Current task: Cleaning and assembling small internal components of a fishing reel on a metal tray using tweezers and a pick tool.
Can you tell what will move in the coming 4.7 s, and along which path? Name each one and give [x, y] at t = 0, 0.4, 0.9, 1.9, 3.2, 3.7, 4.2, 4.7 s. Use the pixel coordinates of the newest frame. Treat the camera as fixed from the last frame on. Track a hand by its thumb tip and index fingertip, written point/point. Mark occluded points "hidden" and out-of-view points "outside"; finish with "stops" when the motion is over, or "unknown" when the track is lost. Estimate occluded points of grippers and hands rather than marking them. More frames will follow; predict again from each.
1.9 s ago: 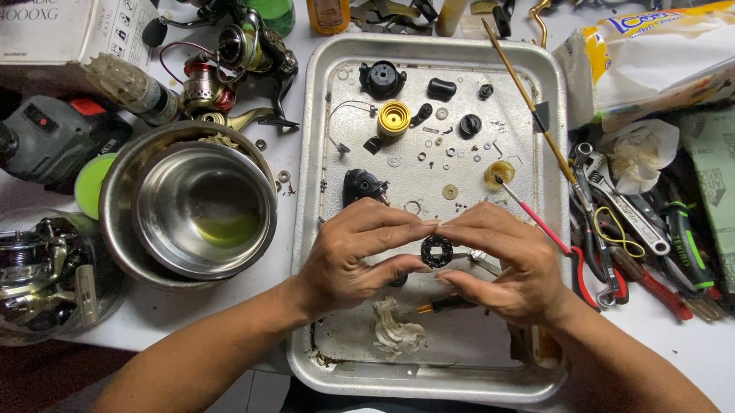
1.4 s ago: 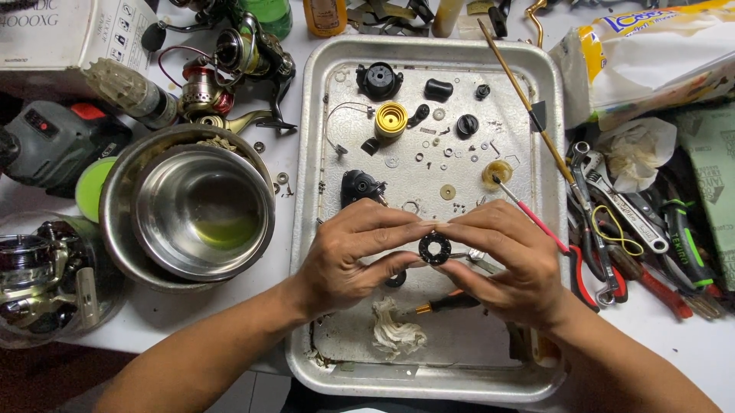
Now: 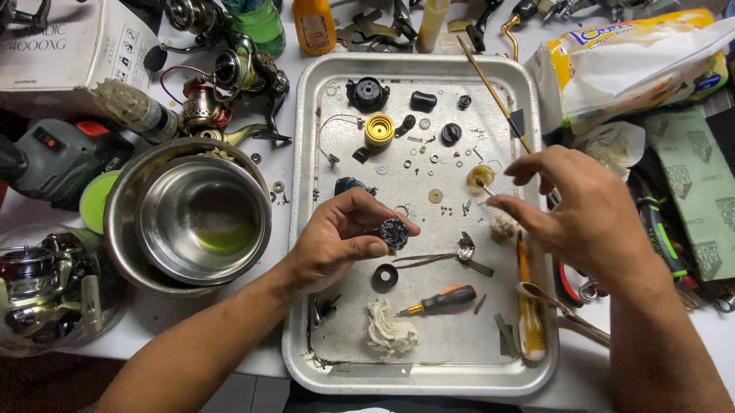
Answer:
small round black reel clutch part: [394, 234] [384, 223] [382, 206] [387, 214] [394, 225] [413, 253] stops
small pink-handled brush: [513, 217] [514, 214] [532, 165] [526, 155] [546, 153] [513, 238] [505, 243] [511, 244]
left hand: [385, 251]/[387, 219] [373, 235]/[379, 207] [367, 215]/[384, 194] [372, 220]/[388, 200] [380, 230]/[398, 210] [403, 261]/[418, 236] stops
right hand: [495, 206]/[514, 173] [507, 216]/[525, 217] [529, 180]/[542, 148] [509, 162]/[501, 162] [532, 154]/[525, 158] [492, 248]/[479, 237] [480, 252]/[472, 240] [486, 251]/[478, 237]

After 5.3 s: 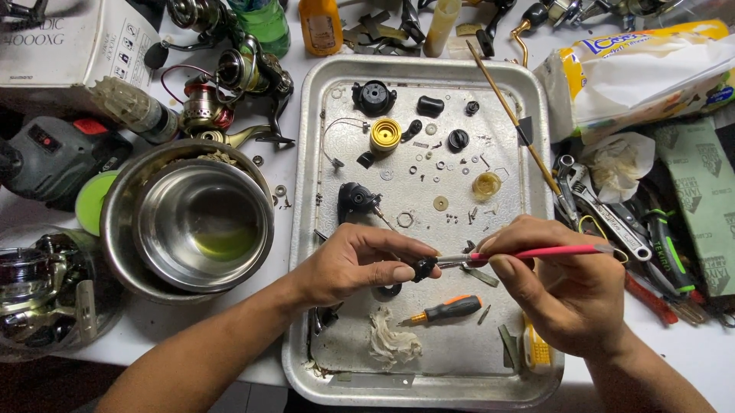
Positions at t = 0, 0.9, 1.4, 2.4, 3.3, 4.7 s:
small pink-handled brush: [520, 255] [500, 300] [514, 294] [505, 298] [514, 295] [500, 291]
left hand: [409, 277]/[436, 255] [403, 260]/[426, 255] [399, 258]/[422, 249] [400, 263]/[420, 251] [404, 266]/[422, 256] [398, 257]/[419, 242]
right hand: [498, 264]/[487, 252] [473, 296]/[471, 279] [478, 291]/[478, 275] [470, 293]/[469, 278] [476, 291]/[475, 275] [466, 287]/[465, 278]

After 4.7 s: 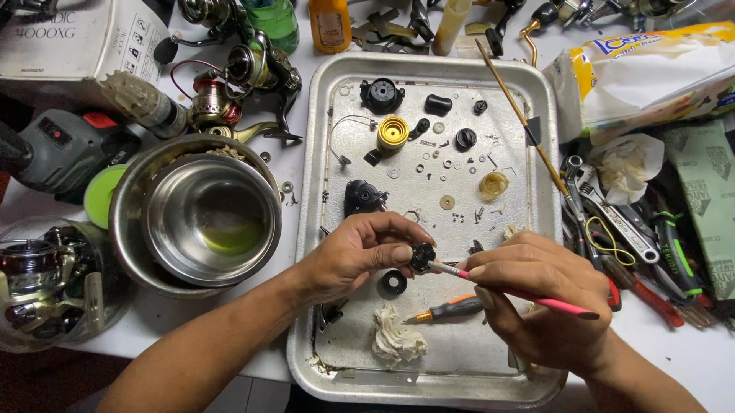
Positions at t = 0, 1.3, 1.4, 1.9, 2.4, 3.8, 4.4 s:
small round black reel clutch part: [420, 257] [412, 226] [411, 227] [412, 226] [414, 238] [420, 248] [421, 250]
small pink-handled brush: [510, 289] [535, 169] [532, 171] [545, 168] [528, 280] [522, 275] [516, 279]
left hand: [406, 254]/[426, 240] [398, 228]/[417, 212] [400, 228]/[418, 212] [399, 227]/[420, 212] [399, 234]/[420, 223] [408, 250]/[425, 231] [409, 249]/[427, 232]
right hand: [475, 285]/[475, 276] [521, 172]/[527, 172] [516, 174]/[522, 174] [529, 167]/[537, 166] [495, 280]/[492, 265] [493, 275]/[481, 262] [483, 277]/[475, 270]

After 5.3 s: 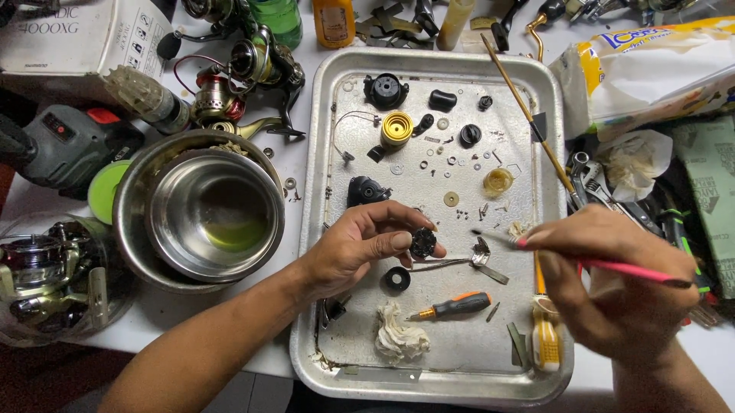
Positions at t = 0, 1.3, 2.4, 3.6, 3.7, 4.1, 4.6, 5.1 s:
small pink-handled brush: [580, 257] [544, 268] [527, 278] [532, 267] [530, 271] [535, 273] [523, 286] [511, 238]
right hand: [550, 250]/[536, 243] [516, 265]/[500, 257] [497, 273]/[486, 266] [501, 263]/[492, 253] [497, 264]/[491, 257] [501, 269]/[494, 262] [487, 275]/[483, 268] [479, 254]/[470, 229]

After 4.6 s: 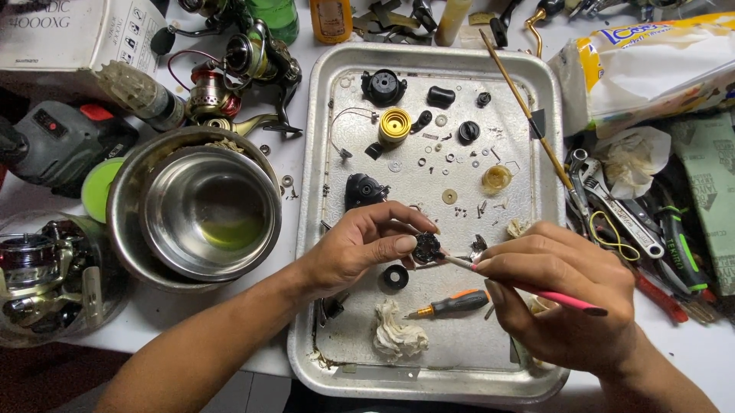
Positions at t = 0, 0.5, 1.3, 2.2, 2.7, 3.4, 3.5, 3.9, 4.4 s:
small pink-handled brush: [523, 285] [510, 237] [474, 246] [560, 158] [539, 158] [584, 196] [566, 228] [530, 254] [513, 270]
left hand: [412, 246]/[431, 229] [409, 241]/[434, 216] [415, 264]/[439, 210] [406, 241]/[427, 223] [404, 242]/[428, 222] [405, 241]/[426, 223] [406, 243]/[427, 224] [410, 252]/[430, 231] [415, 257]/[433, 236]
right hand: [486, 274]/[482, 267] [479, 252]/[469, 227] [424, 273]/[448, 232] [546, 154]/[537, 160] [524, 158]/[521, 156] [566, 193]/[553, 185] [547, 232]/[534, 222] [509, 261]/[494, 251] [487, 276]/[474, 264]

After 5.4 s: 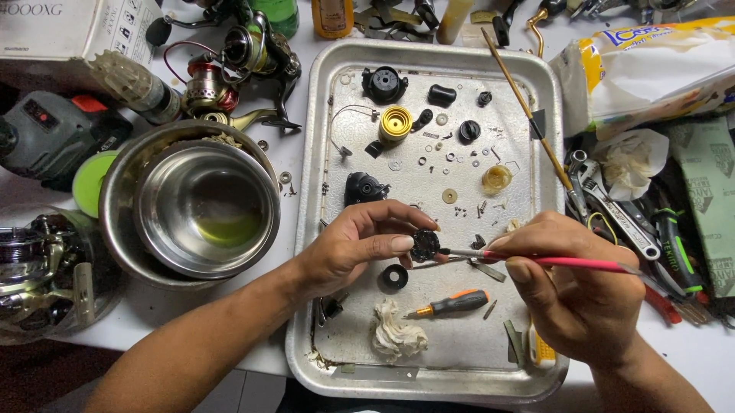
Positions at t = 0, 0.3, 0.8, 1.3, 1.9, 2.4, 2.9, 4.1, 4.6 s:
small round black reel clutch part: [425, 244] [424, 241] [421, 244] [422, 249] [418, 245] [422, 252] [424, 263] [422, 260] [424, 249]
small pink-handled brush: [539, 260] [529, 266] [520, 240] [524, 274] [589, 231] [473, 223] [474, 222] [501, 223] [549, 285]
left hand: [409, 245]/[431, 227] [407, 243]/[431, 223] [406, 242]/[431, 227] [408, 250]/[429, 233] [402, 243]/[429, 224] [404, 253]/[426, 233] [406, 263]/[429, 245] [404, 263]/[424, 241] [409, 254]/[425, 229]
right hand: [513, 264]/[500, 251] [508, 268]/[491, 257] [499, 243]/[481, 229] [508, 277]/[481, 263] [578, 227]/[547, 213] [429, 288]/[457, 212] [429, 288]/[457, 208] [460, 272]/[481, 211] [532, 283]/[508, 270]

